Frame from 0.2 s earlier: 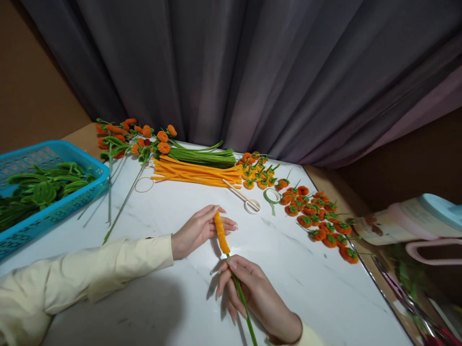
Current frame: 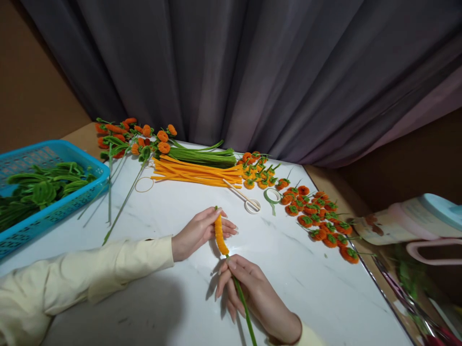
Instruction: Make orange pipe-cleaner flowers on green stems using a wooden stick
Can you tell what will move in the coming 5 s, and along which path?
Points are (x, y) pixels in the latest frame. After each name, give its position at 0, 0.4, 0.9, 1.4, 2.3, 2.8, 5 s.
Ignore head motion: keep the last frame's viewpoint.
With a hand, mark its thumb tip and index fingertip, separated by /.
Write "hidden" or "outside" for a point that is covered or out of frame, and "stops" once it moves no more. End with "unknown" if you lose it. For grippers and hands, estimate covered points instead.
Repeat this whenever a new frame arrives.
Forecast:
green pipe-cleaner stem: (237, 284) (237, 285) (233, 285) (202, 283) (200, 274) (230, 211) (255, 219)
left hand: (224, 209)/(226, 216) (225, 208)/(227, 217) (223, 208)/(223, 215) (226, 215)/(228, 222) (228, 216)/(224, 225) (230, 216)/(226, 226) (236, 229)/(226, 241)
right hand: (230, 257)/(222, 276) (229, 256)/(222, 275) (227, 258)/(218, 276) (237, 235)/(238, 249) (225, 203)/(224, 188) (260, 177)/(265, 166) (285, 204)/(279, 203)

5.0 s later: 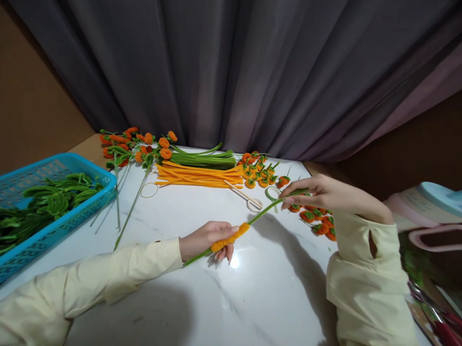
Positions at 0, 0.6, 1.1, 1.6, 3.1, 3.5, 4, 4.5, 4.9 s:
orange pipe-cleaner coil: (230, 238) (229, 234) (222, 231) (221, 233) (223, 238) (227, 229) (224, 223) (227, 222) (228, 221)
green pipe-cleaner stem: (257, 217) (256, 214) (252, 221) (243, 232) (248, 235) (247, 229) stops
left hand: (240, 227)/(231, 240) (236, 221)/(233, 237) (233, 216)/(233, 236) (235, 221)/(233, 240) (244, 222)/(233, 240) (243, 214)/(230, 231) (234, 209)/(226, 227) (235, 207)/(229, 224) (233, 207)/(228, 224)
right hand: (285, 201)/(279, 200) (284, 206)/(279, 209) (271, 239)/(258, 249) (243, 269)/(243, 279) (230, 271)/(227, 275) (225, 268)/(226, 268) (233, 259)/(234, 271) (232, 257)/(232, 270) (231, 257)/(230, 268)

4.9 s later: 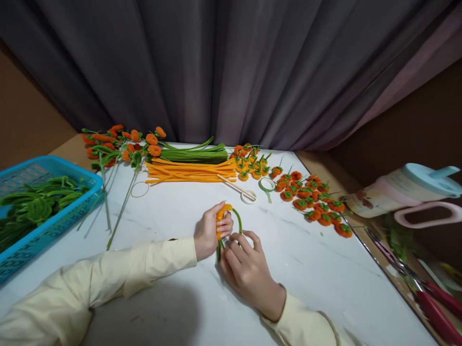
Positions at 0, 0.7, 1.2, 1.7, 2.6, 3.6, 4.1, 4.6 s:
orange pipe-cleaner coil: (221, 214) (220, 211) (222, 213) (227, 205) (237, 210) (237, 207) (238, 208) (242, 205)
green pipe-cleaner stem: (239, 218) (241, 209) (242, 212) (250, 203) (258, 202) (255, 202) (255, 203) (260, 204)
left hand: (225, 200)/(221, 217) (224, 197)/(221, 215) (224, 200)/(223, 216) (232, 193)/(230, 208) (239, 200)/(243, 209) (239, 198)/(242, 211) (239, 199)/(243, 213) (240, 207)/(247, 212)
right hand: (225, 249)/(225, 260) (235, 241)/(227, 240) (234, 243)/(226, 244) (246, 230)/(238, 228) (254, 228)/(243, 229) (254, 225)/(244, 224) (249, 225)/(242, 225) (251, 225)/(242, 225)

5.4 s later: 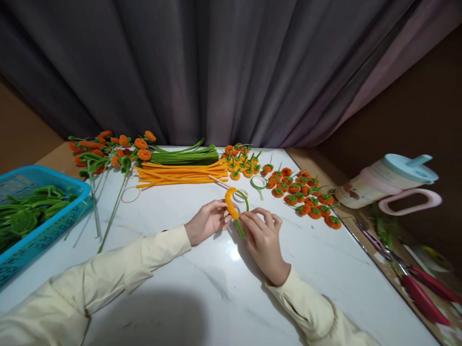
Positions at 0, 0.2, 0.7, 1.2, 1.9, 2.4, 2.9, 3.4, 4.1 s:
green pipe-cleaner stem: (245, 200) (247, 203) (250, 202) (248, 203) (245, 202) (244, 202) (244, 205) (245, 205) (244, 211)
right hand: (246, 221)/(238, 218) (245, 223)/(237, 222) (242, 223)/(235, 223) (242, 223)/(234, 223) (243, 221)/(236, 220) (243, 224)/(233, 218) (239, 229)/(230, 224) (235, 226)/(229, 223) (232, 229)/(227, 231)

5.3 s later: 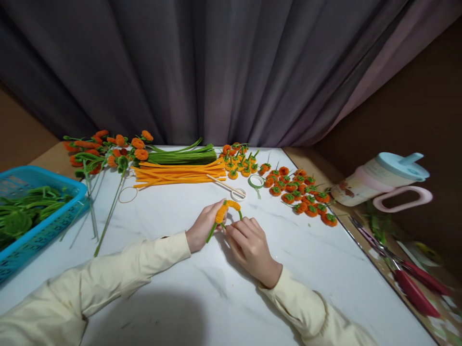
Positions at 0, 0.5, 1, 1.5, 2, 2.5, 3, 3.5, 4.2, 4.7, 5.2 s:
orange pipe-cleaner coil: (225, 207) (228, 209) (230, 215) (229, 218) (227, 218) (224, 226) (226, 229) (224, 234) (232, 217) (230, 218) (227, 225)
green pipe-cleaner stem: (240, 214) (213, 231) (212, 236) (213, 242) (220, 236) (225, 238) (229, 241) (230, 241) (240, 220) (238, 219) (234, 224)
left hand: (230, 198)/(223, 214) (231, 200)/(230, 218) (233, 199)/(231, 223) (238, 206)/(232, 222) (235, 205)/(231, 219) (238, 213)/(231, 225) (240, 216)/(229, 227) (244, 216)/(232, 231) (241, 206)/(229, 221) (239, 208)/(223, 221) (241, 214)/(224, 227)
right hand: (228, 231)/(224, 235) (225, 231)/(227, 241) (224, 236)/(227, 246) (222, 237)/(225, 247) (228, 238)/(225, 237) (236, 225)/(230, 222) (236, 222)/(234, 225) (236, 224)/(236, 229) (239, 221)/(239, 221) (247, 221)/(241, 226) (235, 225)/(233, 233)

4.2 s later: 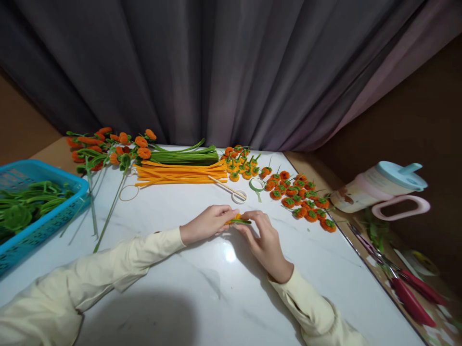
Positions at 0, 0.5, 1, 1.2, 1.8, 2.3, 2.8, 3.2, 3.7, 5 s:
orange pipe-cleaner coil: (234, 219) (231, 220) (228, 227) (228, 224) (226, 223) (223, 228) (233, 222) (234, 220) (228, 228) (226, 222)
left hand: (243, 209)/(230, 223) (241, 211)/(224, 223) (243, 216)/(225, 229) (243, 214)/(230, 227) (242, 213)/(229, 226) (244, 216)/(229, 237) (237, 231)/(226, 234) (233, 222)/(231, 233) (246, 217)/(226, 233) (239, 212)/(229, 227)
right hand: (241, 223)/(240, 223) (248, 223)/(242, 229) (236, 228)/(234, 235) (243, 224)/(243, 239) (240, 225)/(239, 238) (241, 225)/(237, 236) (247, 218)/(247, 234) (252, 213)/(250, 228) (244, 224)/(241, 236) (240, 225)/(239, 239)

